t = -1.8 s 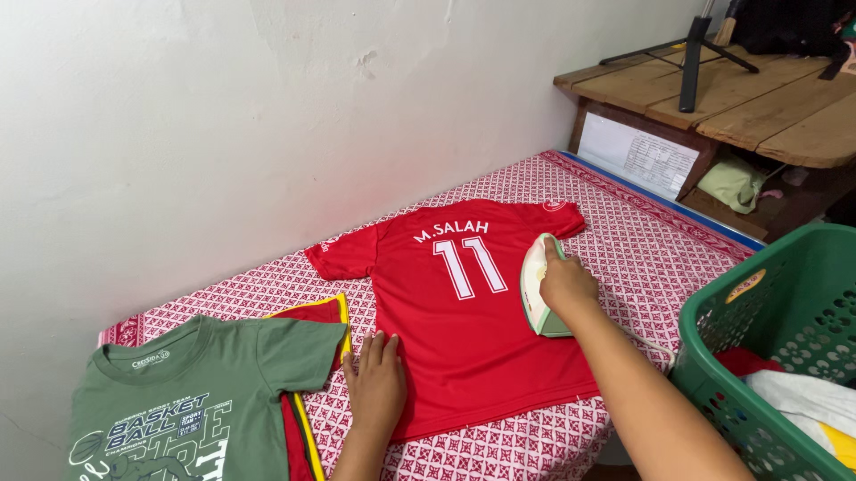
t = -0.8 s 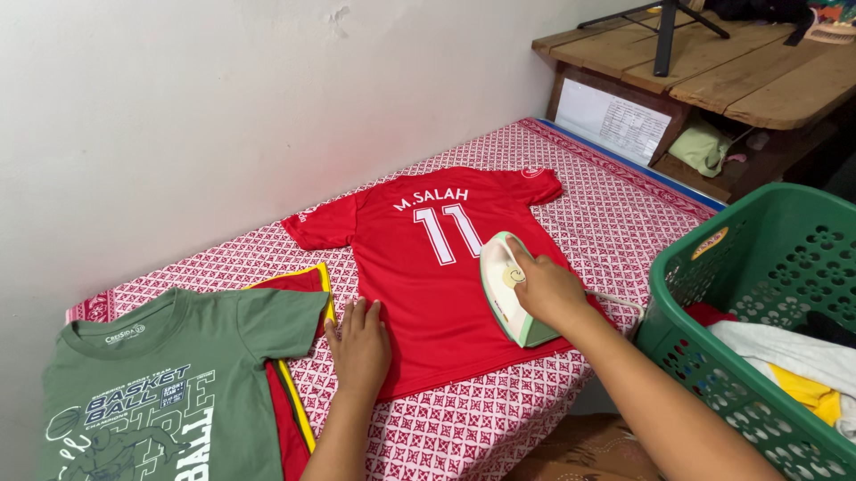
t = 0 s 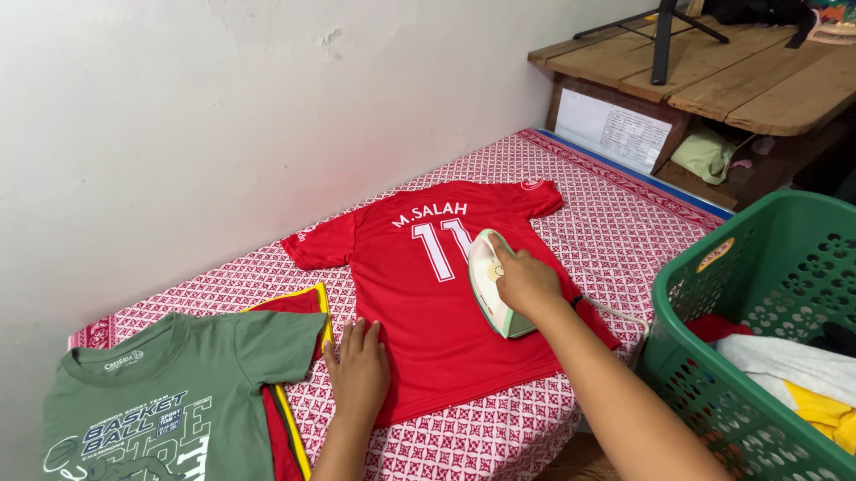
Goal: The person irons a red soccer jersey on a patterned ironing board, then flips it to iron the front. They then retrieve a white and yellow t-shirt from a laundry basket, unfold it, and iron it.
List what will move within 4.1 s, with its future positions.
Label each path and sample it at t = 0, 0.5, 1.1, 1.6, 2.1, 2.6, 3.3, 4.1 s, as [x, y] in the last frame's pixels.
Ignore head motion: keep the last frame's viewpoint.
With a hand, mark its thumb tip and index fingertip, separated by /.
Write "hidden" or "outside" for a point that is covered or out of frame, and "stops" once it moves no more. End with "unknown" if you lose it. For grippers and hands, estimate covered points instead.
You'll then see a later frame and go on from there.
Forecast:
white and green iron: [499, 285] [488, 314] [473, 294] [462, 317] [456, 310] [451, 318] [444, 319] [435, 336]
right hand: [506, 280]/[495, 232] [500, 311]/[484, 260] [482, 289]/[468, 241] [471, 313]/[456, 263] [462, 305]/[451, 254] [459, 312]/[445, 261] [452, 316]/[438, 263] [443, 334]/[428, 279]

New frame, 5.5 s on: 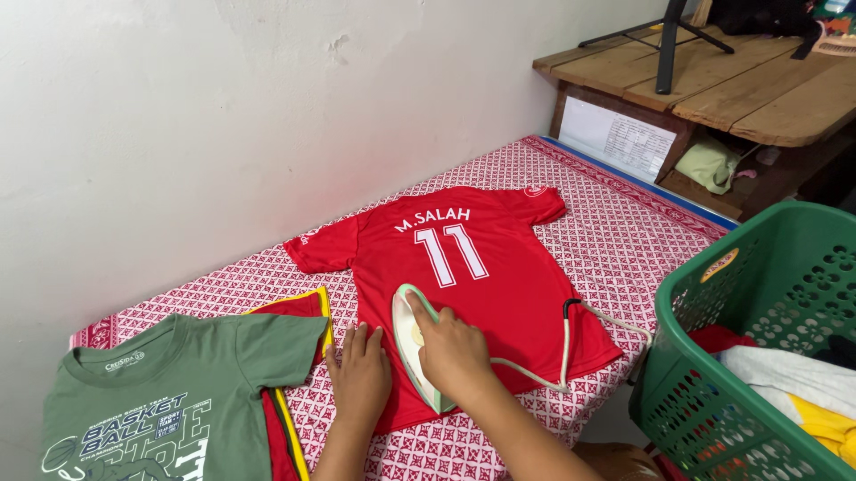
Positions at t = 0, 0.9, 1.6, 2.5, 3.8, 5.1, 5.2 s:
white and green iron: [420, 347] [420, 347] [425, 348] [521, 314] [500, 279] [491, 257] [492, 261]
right hand: [430, 346]/[414, 292] [427, 344]/[415, 289] [436, 342]/[423, 288] [533, 303]/[524, 260] [508, 270]/[498, 230] [499, 245]/[488, 208] [503, 248]/[491, 211]

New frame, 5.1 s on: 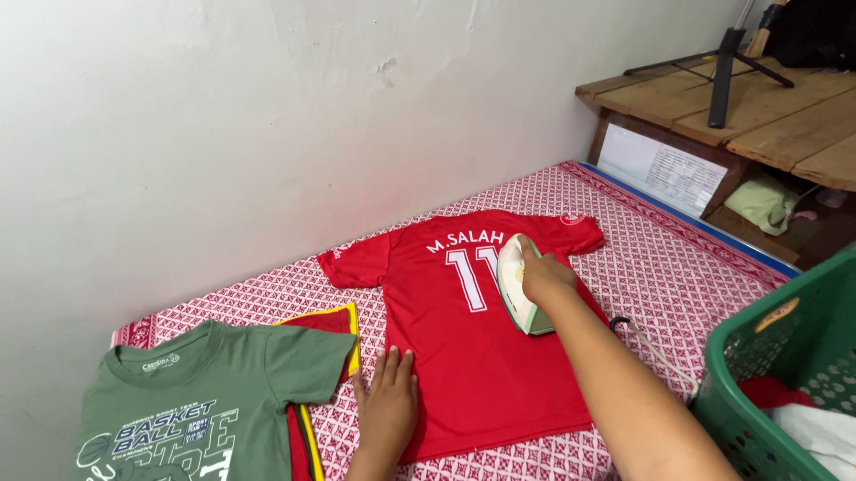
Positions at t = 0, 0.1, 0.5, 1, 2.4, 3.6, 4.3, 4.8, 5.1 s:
white and green iron: [526, 285] [527, 289] [540, 311] [543, 318] [544, 296] [560, 298] [536, 266] [530, 253] [534, 251]
left hand: [412, 377]/[405, 353] [413, 377]/[406, 352] [414, 376]/[406, 350] [413, 374]/[406, 349] [409, 379]/[402, 354] [551, 245]/[517, 223] [550, 238]/[527, 230] [547, 225]/[526, 226] [554, 221]/[528, 225]
right hand: [535, 273]/[525, 234] [538, 277]/[528, 237] [551, 300]/[541, 255] [558, 312]/[547, 262] [554, 287]/[545, 244] [587, 257]/[596, 253] [581, 240]/[592, 255] [583, 236]/[586, 243] [580, 232]/[589, 233]

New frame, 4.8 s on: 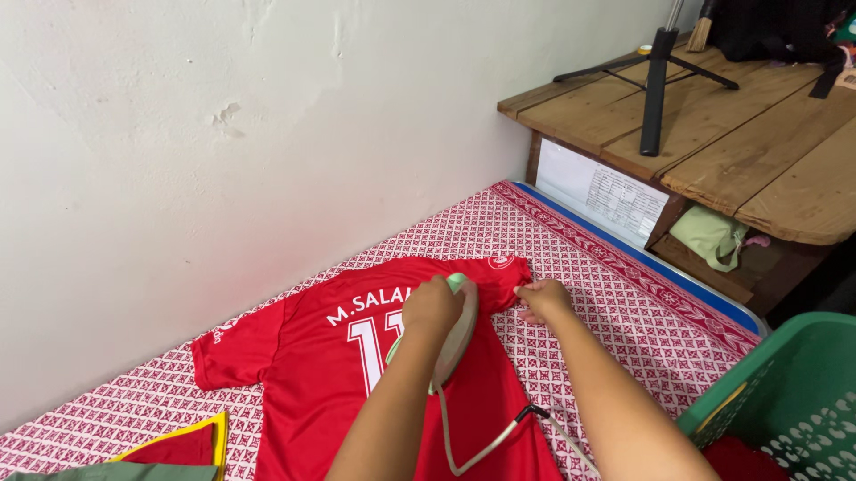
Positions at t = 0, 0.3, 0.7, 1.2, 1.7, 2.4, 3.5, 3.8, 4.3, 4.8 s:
white and green iron: [445, 329] [448, 327] [451, 325] [453, 321] [453, 301] [453, 302] [450, 314] [408, 344] [328, 388] [307, 347]
left hand: [462, 293]/[440, 291] [469, 288]/[443, 291] [474, 286]/[447, 290] [474, 287]/[451, 286] [474, 272]/[454, 266] [476, 271]/[454, 268] [467, 280]/[446, 276] [416, 300]/[399, 299] [332, 338]/[318, 344] [301, 295]/[292, 306]
right hand: [517, 290]/[522, 296] [514, 283]/[526, 280] [519, 293]/[525, 272] [526, 295]/[524, 286] [527, 291]/[532, 291] [528, 293]/[538, 286] [533, 299]/[530, 270] [530, 298]/[530, 271] [488, 288]/[483, 257] [371, 381]/[382, 336]

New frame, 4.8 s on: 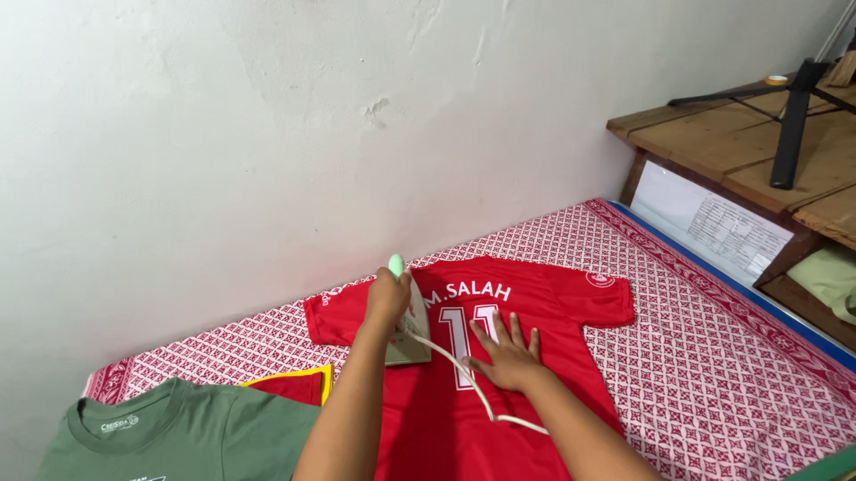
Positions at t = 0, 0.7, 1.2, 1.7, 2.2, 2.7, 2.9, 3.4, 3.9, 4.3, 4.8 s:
white and green iron: [405, 318] [382, 318] [377, 315] [379, 313] [382, 315] [382, 314] [381, 313] [381, 313] [380, 315] [445, 301] [697, 283]
left hand: [407, 269]/[395, 279] [364, 270]/[348, 289] [364, 273]/[354, 288] [366, 273]/[353, 286] [370, 267]/[371, 276] [368, 268]/[370, 279] [370, 268]/[371, 278] [367, 270]/[363, 282] [371, 264]/[350, 280] [458, 276]/[441, 279] [689, 315]/[672, 287]
right hand: [462, 359]/[473, 320] [464, 362]/[473, 320] [464, 360]/[474, 318] [464, 359]/[473, 317] [462, 359]/[473, 318] [463, 359]/[473, 317] [462, 358]/[474, 318] [463, 360]/[474, 318] [464, 358]/[477, 318] [542, 338]/[561, 289] [708, 356]/[761, 307]

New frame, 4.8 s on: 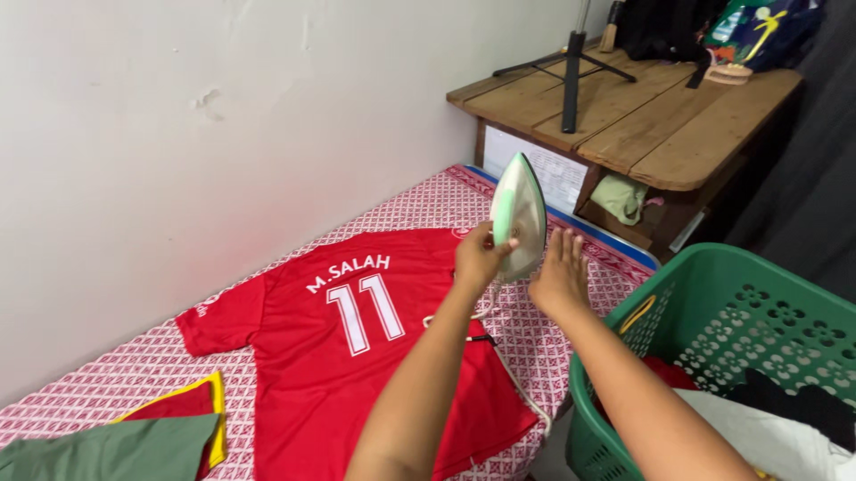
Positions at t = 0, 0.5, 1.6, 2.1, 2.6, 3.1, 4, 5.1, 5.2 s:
white and green iron: [518, 218] [535, 233] [536, 245] [536, 245] [536, 245] [536, 245] [536, 245] hidden hidden
red soccer jersey: [374, 358] [374, 358] [374, 358] [371, 360] [352, 373] [342, 399] [317, 456] outside outside
left hand: [516, 243]/[503, 226] [531, 274]/[519, 254] [490, 341]/[476, 350] [469, 316]/[458, 309] [421, 296]/[429, 303] [402, 448]/[403, 446] [280, 431]/[309, 406] outside outside
right hand: [536, 272]/[562, 227] [535, 283]/[555, 242] [510, 316]/[526, 267] [497, 325]/[516, 281] [448, 306]/[447, 313] [433, 317]/[442, 287] [307, 417]/[281, 365] outside outside

